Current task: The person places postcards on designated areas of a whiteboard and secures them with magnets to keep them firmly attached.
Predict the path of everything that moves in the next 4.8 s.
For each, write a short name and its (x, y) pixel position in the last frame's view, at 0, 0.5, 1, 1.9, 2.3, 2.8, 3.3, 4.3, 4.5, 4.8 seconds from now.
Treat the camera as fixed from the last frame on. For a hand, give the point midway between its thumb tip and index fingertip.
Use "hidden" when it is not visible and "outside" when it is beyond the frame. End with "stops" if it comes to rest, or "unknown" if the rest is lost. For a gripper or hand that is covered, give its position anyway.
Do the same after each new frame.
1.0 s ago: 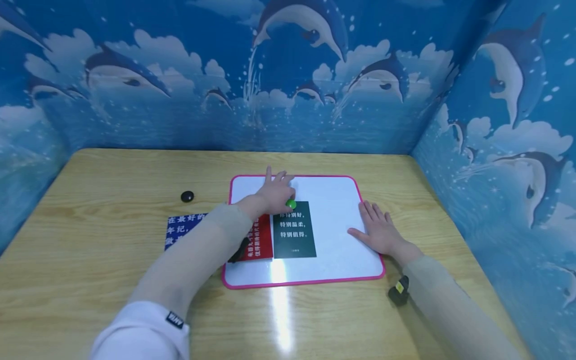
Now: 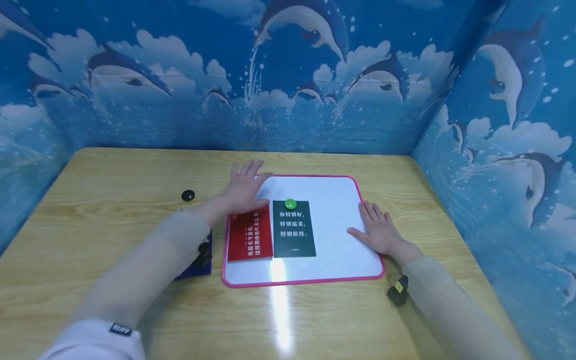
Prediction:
blue postcard with white text: (200, 262) (200, 262) (187, 246) (184, 234) (185, 234) (185, 231) (184, 231) (182, 227) stops
left hand: (270, 187) (223, 197) (182, 219) (178, 218) (178, 219) (177, 216) (178, 215) (170, 203) (167, 201) (166, 200)

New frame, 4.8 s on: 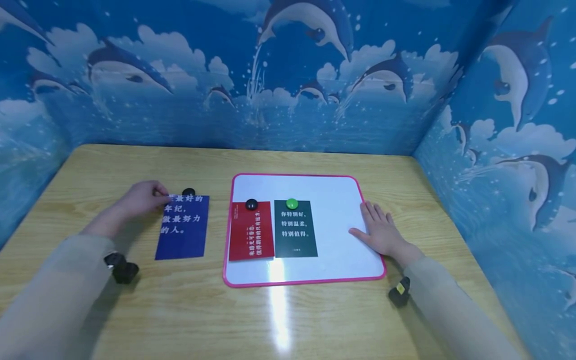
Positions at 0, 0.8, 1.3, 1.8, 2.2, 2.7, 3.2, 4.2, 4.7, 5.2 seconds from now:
blue postcard with white text: (183, 227) (184, 223) (181, 220) (182, 216) (190, 210) (218, 204) (248, 203) (302, 212) (325, 216) (333, 219)
left hand: (166, 198) (168, 194) (163, 189) (161, 184) (169, 179) (198, 172) (229, 171) (288, 177) (310, 184) (319, 188)

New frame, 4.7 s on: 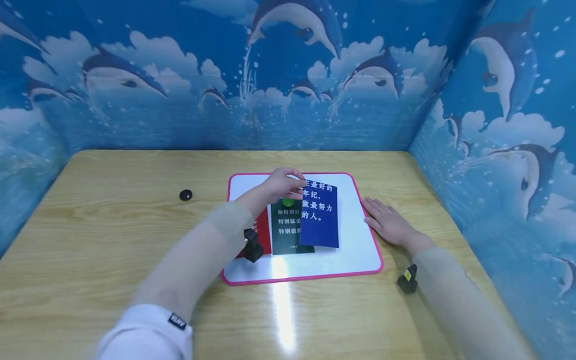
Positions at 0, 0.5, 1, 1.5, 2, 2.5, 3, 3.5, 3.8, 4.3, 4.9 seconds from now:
blue postcard with white text: (320, 213) (328, 216) (333, 218) (334, 221) stops
left hand: (305, 182) (314, 185) (316, 189) (315, 189) (311, 188) (335, 195) (349, 220) (343, 234) unknown

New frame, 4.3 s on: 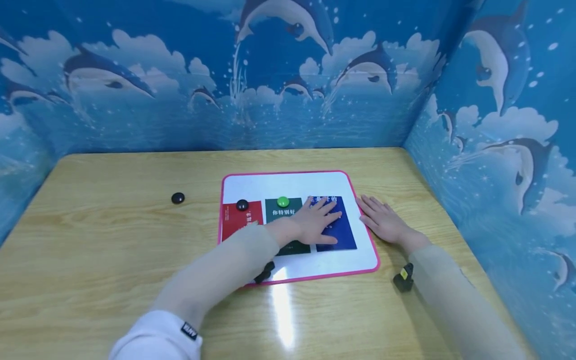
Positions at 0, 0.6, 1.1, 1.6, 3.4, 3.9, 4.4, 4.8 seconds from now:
black round magnet: (177, 198) (177, 198) (177, 198) (177, 198) (179, 199) (196, 195) (218, 185) (253, 182)

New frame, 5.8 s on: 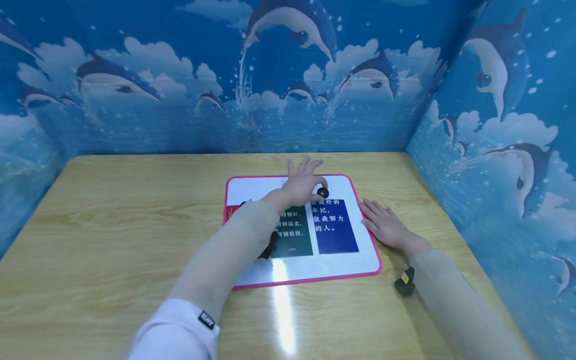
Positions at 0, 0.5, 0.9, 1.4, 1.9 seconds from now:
black round magnet: (323, 193) (328, 200) stops
left hand: (324, 195) (332, 202) stops

